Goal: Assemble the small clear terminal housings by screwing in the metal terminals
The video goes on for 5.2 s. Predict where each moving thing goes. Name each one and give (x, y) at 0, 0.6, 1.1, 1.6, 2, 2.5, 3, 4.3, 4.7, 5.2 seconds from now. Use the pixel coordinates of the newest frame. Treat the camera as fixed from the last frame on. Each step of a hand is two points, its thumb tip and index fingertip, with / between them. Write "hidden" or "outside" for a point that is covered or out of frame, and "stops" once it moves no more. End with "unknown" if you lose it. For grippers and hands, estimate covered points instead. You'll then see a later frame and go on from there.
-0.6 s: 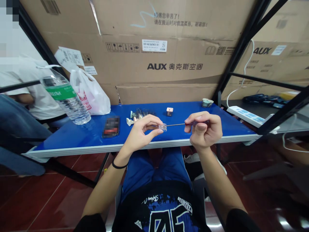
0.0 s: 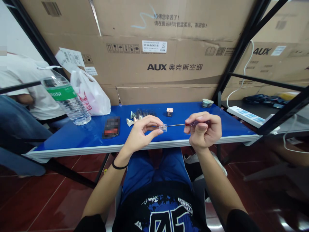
red and clear screwdriver: (185, 124) (186, 124) (185, 124) (183, 123) (183, 120) (181, 118) (180, 118) (177, 118) stops
right hand: (201, 125)/(196, 121) (203, 124)/(197, 121) (199, 124)/(195, 120) (189, 118)/(190, 115) (190, 118)/(198, 114) (187, 116)/(195, 116) (187, 116)/(195, 118) (183, 117)/(187, 117) (183, 117)/(191, 121) (181, 118)/(188, 119)

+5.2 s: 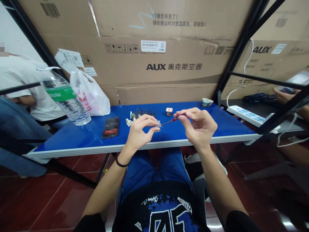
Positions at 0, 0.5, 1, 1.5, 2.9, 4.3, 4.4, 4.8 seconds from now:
clear terminal housing: (158, 125) (149, 119) (147, 120) (148, 120) (153, 125) (159, 130) stops
small metal terminal: hidden hidden hidden (160, 133) (162, 123) (163, 128) stops
left hand: (160, 127)/(160, 126) (150, 121)/(149, 119) (148, 121)/(148, 119) (149, 122)/(149, 120) (154, 126)/(156, 123) (160, 132)/(164, 128) stops
right hand: (179, 118)/(186, 119) (177, 114)/(173, 115) (162, 130)/(157, 131) (165, 134)/(160, 136) (164, 125)/(165, 127) (162, 129)/(165, 132) (162, 129)/(165, 132) (159, 126)/(165, 130)

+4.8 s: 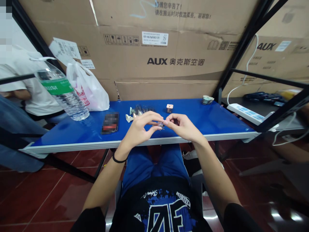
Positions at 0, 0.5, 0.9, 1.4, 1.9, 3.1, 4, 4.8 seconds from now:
left hand: (162, 126)/(165, 123) (164, 128)/(165, 123) (165, 128)/(166, 123) (167, 127)/(165, 122) (166, 127)/(165, 122) (157, 124)/(156, 123) stops
right hand: (161, 122)/(166, 126) (162, 122)/(167, 127) (162, 124)/(167, 126) (162, 123)/(170, 125) (165, 118)/(169, 124) (173, 112)/(170, 106) (170, 110)/(176, 108) (171, 110)/(178, 108)

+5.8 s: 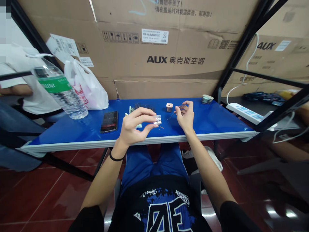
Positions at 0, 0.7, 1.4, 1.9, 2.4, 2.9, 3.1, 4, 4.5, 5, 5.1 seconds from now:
red and clear screwdriver: (175, 111) (175, 112) (186, 106) (184, 109) (185, 110) (184, 110) stops
right hand: (176, 107)/(182, 105) (176, 107)/(182, 105) (190, 99)/(201, 98) (190, 101)/(201, 101) (190, 101)/(203, 102) (188, 102)/(201, 102) (189, 102)/(202, 102) (184, 105)/(201, 103) stops

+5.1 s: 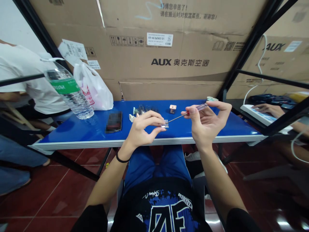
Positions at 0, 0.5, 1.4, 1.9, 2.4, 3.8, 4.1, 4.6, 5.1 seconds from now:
red and clear screwdriver: (187, 113) (187, 113) (187, 114) (185, 113) (185, 115) (183, 114) (180, 113) stops
left hand: (165, 127)/(165, 126) (165, 127)/(165, 126) (166, 127)/(166, 124) (164, 126)/(165, 126) (165, 126)/(165, 125) (163, 124)/(164, 123) (161, 122)/(161, 120) stops
right hand: (189, 108)/(207, 105) (189, 108)/(207, 105) (188, 109)/(207, 106) (188, 114)/(199, 111) (188, 114)/(198, 116) (186, 112)/(195, 116) (186, 112)/(193, 115) (185, 111)/(195, 115) (186, 111)/(192, 114)

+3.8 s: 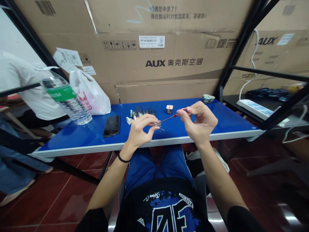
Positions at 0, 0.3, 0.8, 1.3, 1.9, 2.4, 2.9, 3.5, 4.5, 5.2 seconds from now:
left hand: (158, 125)/(159, 124) (156, 123)/(156, 121) (156, 124)/(156, 122) (157, 124)/(155, 122) (156, 123)/(155, 122) (157, 124)/(156, 122) (157, 125)/(156, 122) (157, 125)/(154, 123) (153, 122)/(152, 121) (150, 124)/(150, 115)
right hand: (179, 112)/(187, 116) (179, 113)/(185, 115) (178, 111)/(187, 115) (178, 112)/(185, 114) (176, 112)/(185, 116) (178, 109)/(186, 108) (178, 111)/(184, 114) (179, 111)/(184, 113) (164, 121)/(164, 120) (156, 126)/(158, 122)

